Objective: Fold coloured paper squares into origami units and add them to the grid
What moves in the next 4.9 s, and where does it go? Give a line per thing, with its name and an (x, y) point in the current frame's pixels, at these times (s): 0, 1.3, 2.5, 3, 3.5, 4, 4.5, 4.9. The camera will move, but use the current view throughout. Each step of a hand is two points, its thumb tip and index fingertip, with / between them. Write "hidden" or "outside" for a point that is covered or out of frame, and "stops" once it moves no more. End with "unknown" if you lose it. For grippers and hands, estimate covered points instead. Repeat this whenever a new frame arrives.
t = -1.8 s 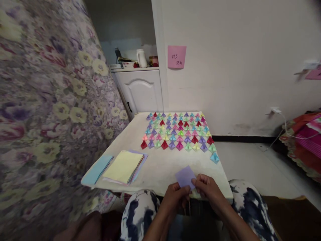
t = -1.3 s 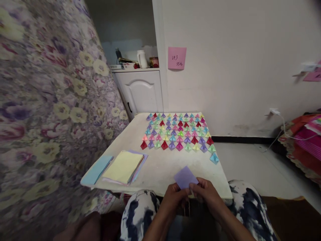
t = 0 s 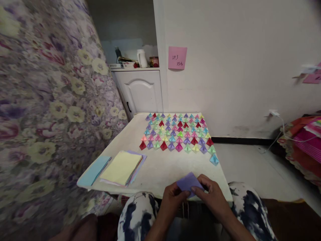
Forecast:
purple folded paper: (190, 183) (189, 190) (192, 183) (192, 185) (192, 184) (190, 185) (190, 186) (192, 188)
left hand: (191, 191)/(192, 188) (196, 198)/(202, 206) (189, 190)/(192, 193) (191, 189)/(191, 193) (191, 189)/(193, 189) (190, 189)/(191, 191) (191, 189)/(191, 194) (189, 189)/(192, 196)
right hand: (193, 188)/(197, 193) (198, 190)/(197, 183) (199, 187)/(199, 191) (202, 185)/(200, 183) (197, 188)/(197, 190) (196, 191)/(195, 191) stops

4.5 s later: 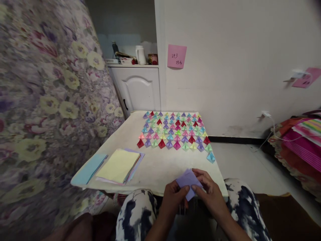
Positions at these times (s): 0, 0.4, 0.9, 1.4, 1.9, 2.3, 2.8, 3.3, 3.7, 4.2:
left hand: (190, 185)/(190, 190) (188, 185)/(191, 193) (185, 185)/(191, 194) (180, 179)/(190, 199) (185, 182)/(189, 194) (188, 183)/(190, 193) (189, 185)/(189, 190) (191, 188)/(189, 196) (188, 185)/(192, 199) (180, 179)/(193, 202)
right hand: (193, 184)/(193, 186) (193, 187)/(192, 186) (198, 191)/(193, 190) (198, 194)/(190, 191) (199, 187)/(199, 188) (194, 187)/(193, 187) (194, 185)/(194, 188) (193, 187)/(192, 182) (194, 186)/(192, 186) (196, 189)/(193, 193)

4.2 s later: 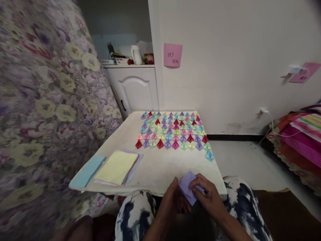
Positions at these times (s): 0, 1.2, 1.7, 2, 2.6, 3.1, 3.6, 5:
purple folded paper: (189, 187) (186, 184) (186, 183) (187, 185) (188, 187) (186, 187) (183, 180) (182, 164)
left hand: (177, 179)/(191, 201) (188, 188)/(187, 188) (187, 187)/(184, 185) (186, 189)/(187, 182) (183, 186)/(186, 188) (185, 184)/(183, 179) (187, 181)/(186, 184) (185, 167)/(183, 169)
right hand: (193, 189)/(191, 192) (189, 188)/(188, 183) (191, 188)/(189, 184) (191, 188)/(189, 185) (192, 186)/(190, 187) (191, 182)/(190, 186) (186, 177)/(187, 180) (189, 165)/(188, 163)

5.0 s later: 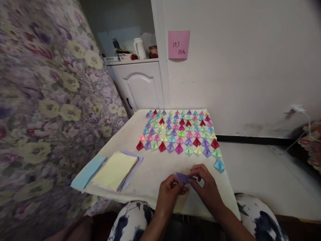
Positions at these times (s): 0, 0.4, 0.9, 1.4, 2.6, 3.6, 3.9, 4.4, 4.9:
purple folded paper: (183, 178) (183, 179) (181, 181) (182, 181) (187, 178) (187, 180) (188, 184) (185, 181) (186, 184)
left hand: (185, 183)/(184, 184) (186, 183)/(185, 184) (184, 184)/(184, 184) (187, 186)/(189, 179) (186, 183)/(185, 182) (188, 184)/(186, 189) (187, 182)/(187, 188) (182, 180)/(184, 186) (184, 181)/(184, 187)
right hand: (191, 180)/(190, 178) (191, 181)/(189, 181) (187, 186)/(182, 185) (185, 185)/(183, 186) (187, 182)/(188, 184) (189, 177)/(192, 181) (188, 180)/(192, 184) (188, 182)/(190, 180) (186, 185)/(191, 186)

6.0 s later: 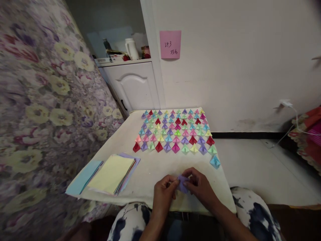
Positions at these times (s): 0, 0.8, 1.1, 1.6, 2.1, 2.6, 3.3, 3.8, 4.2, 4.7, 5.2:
purple folded paper: (183, 183) (182, 186) (179, 182) (179, 182) (178, 184) (178, 183) (179, 182) (179, 180) (179, 174) (178, 173) (182, 178)
left hand: (180, 180)/(179, 185) (179, 181)/(179, 186) (177, 177)/(176, 184) (178, 177)/(178, 183) (174, 177)/(173, 183) (173, 176)/(174, 184) (178, 179)/(176, 185) (176, 175)/(175, 182) (179, 176)/(177, 182) (179, 175)/(181, 182) (186, 181)/(187, 186)
right hand: (185, 184)/(183, 177) (182, 185)/(182, 177) (180, 187)/(183, 188) (178, 188)/(180, 186) (179, 192)/(180, 187) (179, 190)/(179, 185) (179, 188)/(180, 185) (179, 186)/(184, 190) (181, 181)/(184, 186) (179, 184)/(181, 189) (186, 177)/(185, 174)

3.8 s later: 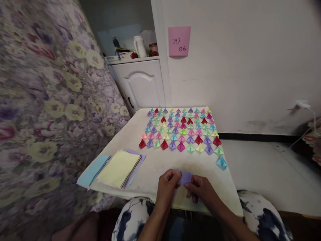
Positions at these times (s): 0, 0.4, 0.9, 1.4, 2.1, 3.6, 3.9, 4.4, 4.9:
purple folded paper: (185, 178) (185, 172) (184, 171) (188, 176) (187, 178) stops
left hand: (182, 173)/(181, 179) (185, 174)/(183, 180) (185, 173)/(186, 180) (192, 179)/(193, 184) (189, 180)/(190, 184) (187, 179)/(187, 184) (187, 179)/(188, 184) (188, 181)/(188, 184) (186, 178)/(185, 183)
right hand: (185, 184)/(190, 188) (187, 179)/(190, 185) (185, 182)/(187, 187) (193, 175)/(191, 172) (192, 180)/(188, 180) (188, 186)/(188, 178) (188, 184)/(188, 178) (187, 181)/(187, 182) (187, 179)/(189, 182)

